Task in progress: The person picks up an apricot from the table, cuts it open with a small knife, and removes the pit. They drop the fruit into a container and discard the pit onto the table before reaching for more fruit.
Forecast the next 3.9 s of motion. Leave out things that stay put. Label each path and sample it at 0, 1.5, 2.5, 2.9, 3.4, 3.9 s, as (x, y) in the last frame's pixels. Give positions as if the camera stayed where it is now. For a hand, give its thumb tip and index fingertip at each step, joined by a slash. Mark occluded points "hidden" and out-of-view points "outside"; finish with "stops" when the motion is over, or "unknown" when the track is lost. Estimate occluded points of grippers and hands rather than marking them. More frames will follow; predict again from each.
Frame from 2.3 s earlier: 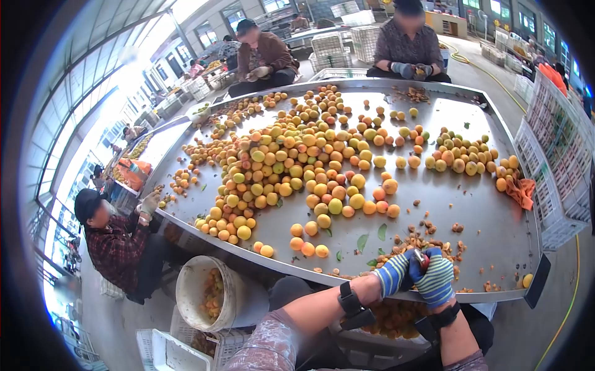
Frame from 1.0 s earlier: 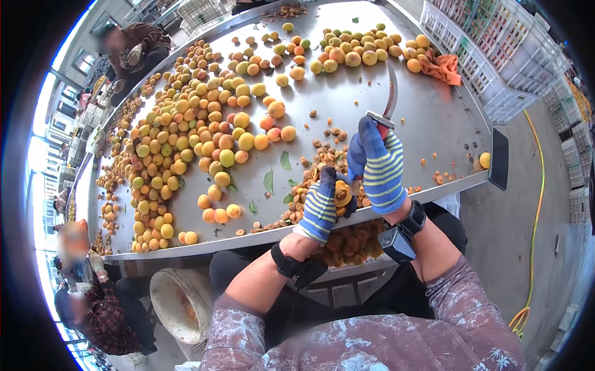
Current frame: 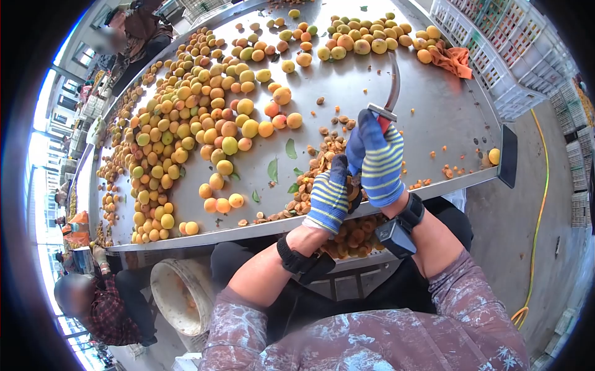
curved knife with red handle: (389, 104) (339, 136) (344, 133) (350, 130) (348, 142) (350, 131)
orange-yellow apricot: (352, 189) (332, 162) (328, 158) (336, 158) hidden hidden
left hand: (351, 172)/(343, 161) (326, 145)/(330, 149) (336, 161)/(331, 146) (336, 163)/(337, 146) (332, 160)/(340, 155) (319, 151)/(324, 145)
right hand: (360, 115)/(350, 125) (338, 150)/(343, 151) (337, 149)/(341, 152) (342, 150)/(350, 150) (341, 158)/(349, 157) (350, 150)/(361, 145)

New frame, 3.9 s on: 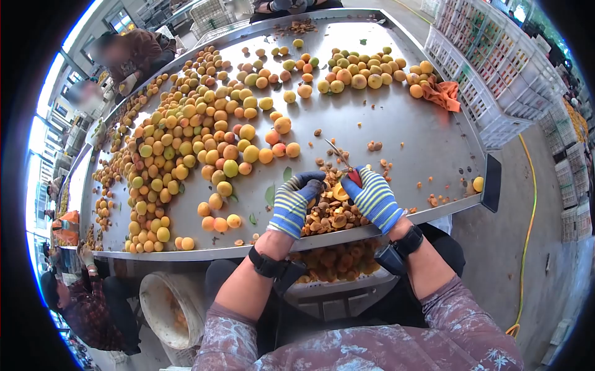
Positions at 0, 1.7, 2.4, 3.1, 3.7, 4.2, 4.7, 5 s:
curved knife with red handle: (345, 163) (348, 202) (348, 198) (350, 197) (361, 196) (343, 192) (296, 153) (206, 148)
left hand: (316, 180)/(321, 175) (337, 268)/(336, 261) (332, 265)/(328, 257) (327, 247)/(322, 235) (223, 207)/(219, 205) (243, 183)/(243, 182) (336, 211)/(343, 189) (231, 171)/(245, 171)
right hand: (344, 180)/(354, 176) (354, 223)/(356, 222) (356, 220)/(357, 218) (357, 217)/(363, 216) (359, 212)/(367, 208) (345, 208)/(350, 207) (292, 170)/(290, 169) (247, 160)/(251, 157)

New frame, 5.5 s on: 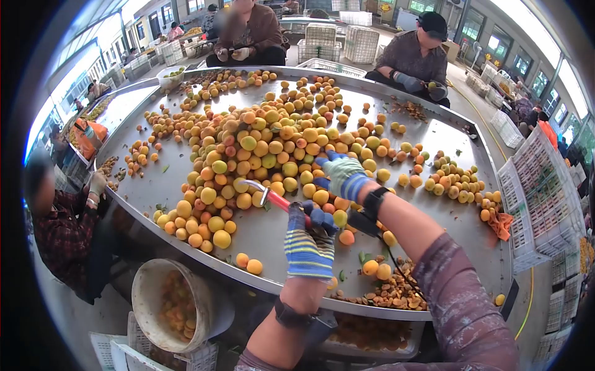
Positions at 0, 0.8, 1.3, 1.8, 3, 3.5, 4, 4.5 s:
curved knife with red handle: (266, 195) (275, 187) (272, 192) (256, 191) (280, 186) (401, 204) (480, 299) (469, 267)
left hand: (293, 202)/(307, 207) (304, 200)/(318, 206) (303, 205)/(317, 209) (290, 201)/(301, 202) (315, 193)/(324, 200) (416, 235)/(418, 239) (460, 328)/(457, 325) (412, 275)/(414, 268)
right hand: (320, 180)/(322, 161) (293, 138)/(299, 123) (280, 159)/(287, 140) (279, 197)/(276, 179) (377, 210)/(378, 188) outside/(471, 368) (476, 338)/(468, 328) (464, 278)/(455, 279)

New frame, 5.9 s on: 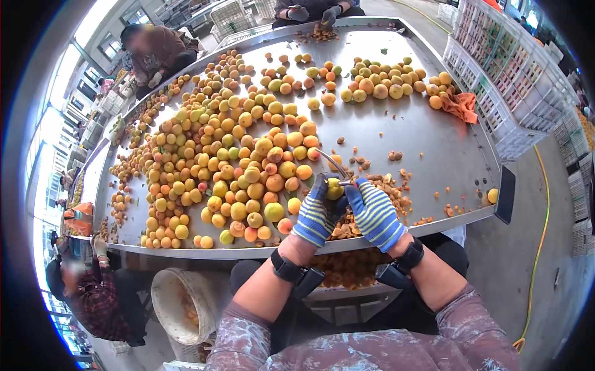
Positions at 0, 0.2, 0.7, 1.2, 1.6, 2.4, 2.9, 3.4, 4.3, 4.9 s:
curved knife with red handle: (343, 176) (339, 178) (340, 178) (340, 182) (341, 186) (347, 187) (353, 188) (355, 190) (353, 191) (349, 193)
left hand: (319, 176)/(336, 179) (317, 179)/(334, 182) (325, 181)/(329, 180) (309, 171)/(328, 171) (314, 173)/(328, 172) (328, 177)/(349, 172) (326, 173)/(355, 170) (337, 177)/(354, 173) (330, 177)/(352, 174) (331, 176)/(352, 173)
right hand: (348, 189)/(351, 189) (344, 191)/(349, 190) (341, 190)/(344, 193) (347, 188)/(341, 208) (345, 199)/(347, 203) (351, 201)/(355, 188) (355, 202)/(363, 197) stops

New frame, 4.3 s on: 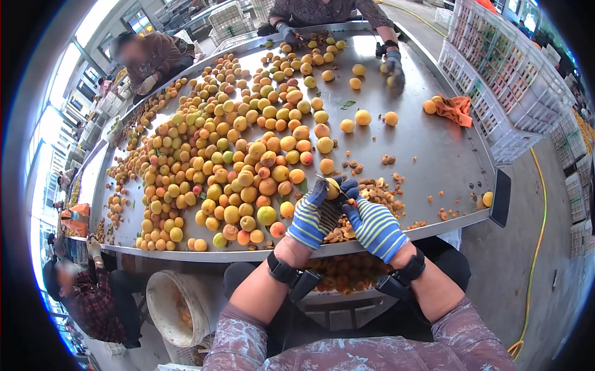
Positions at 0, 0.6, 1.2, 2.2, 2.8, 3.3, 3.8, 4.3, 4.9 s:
curved knife with red handle: (344, 195) (340, 196) (343, 201) (347, 199) (366, 177) (346, 195) (347, 195) (345, 197) (342, 200)
left hand: (320, 180)/(343, 178) (322, 179)/(343, 177) (338, 187)/(340, 181) (344, 189)/(334, 172) (329, 186)/(331, 170) (312, 175)/(329, 180) (318, 179)/(339, 175) (322, 186)/(339, 183) (320, 182)/(343, 182)
right hand: (346, 208)/(353, 206) (343, 208)/(350, 204) (347, 210)/(344, 231) (351, 206)/(348, 229) (368, 188)/(359, 193) (350, 210)/(354, 210) (353, 209)/(355, 209) (349, 213)/(353, 210) (348, 205)/(346, 230)

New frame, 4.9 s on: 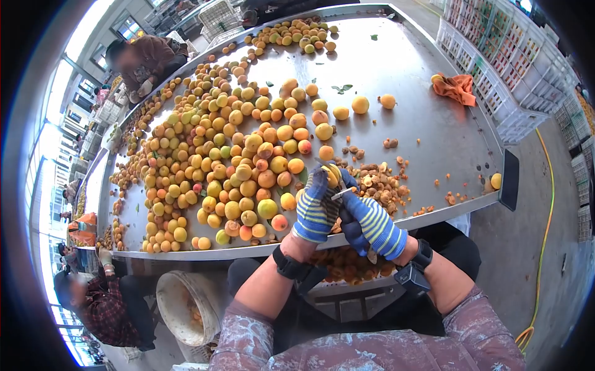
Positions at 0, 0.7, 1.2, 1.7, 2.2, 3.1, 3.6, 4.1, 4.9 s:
curved knife with red handle: (341, 189) (359, 162) (352, 187) hidden hidden (336, 187) (344, 191) (343, 191) (339, 186)
yellow-green apricot: (332, 176) (352, 182) (340, 194) hidden hidden (318, 177) (330, 182) (332, 181) (333, 175)
left hand: (317, 171)/(342, 170) (361, 199)/(344, 156) (321, 179)/(342, 179) (316, 168)/(331, 165) (316, 171)/(330, 176) (294, 164)/(326, 171) (315, 170)/(332, 172) (316, 169)/(333, 168) (317, 168)/(327, 167)
right hand: (348, 194)/(348, 220) (360, 175)/(352, 176) (339, 207)/(343, 187) (336, 172)/(327, 172) (346, 180)/(331, 186) (339, 201)/(346, 203) (345, 205)/(352, 204) (346, 196)/(346, 219) (342, 194)/(342, 209)

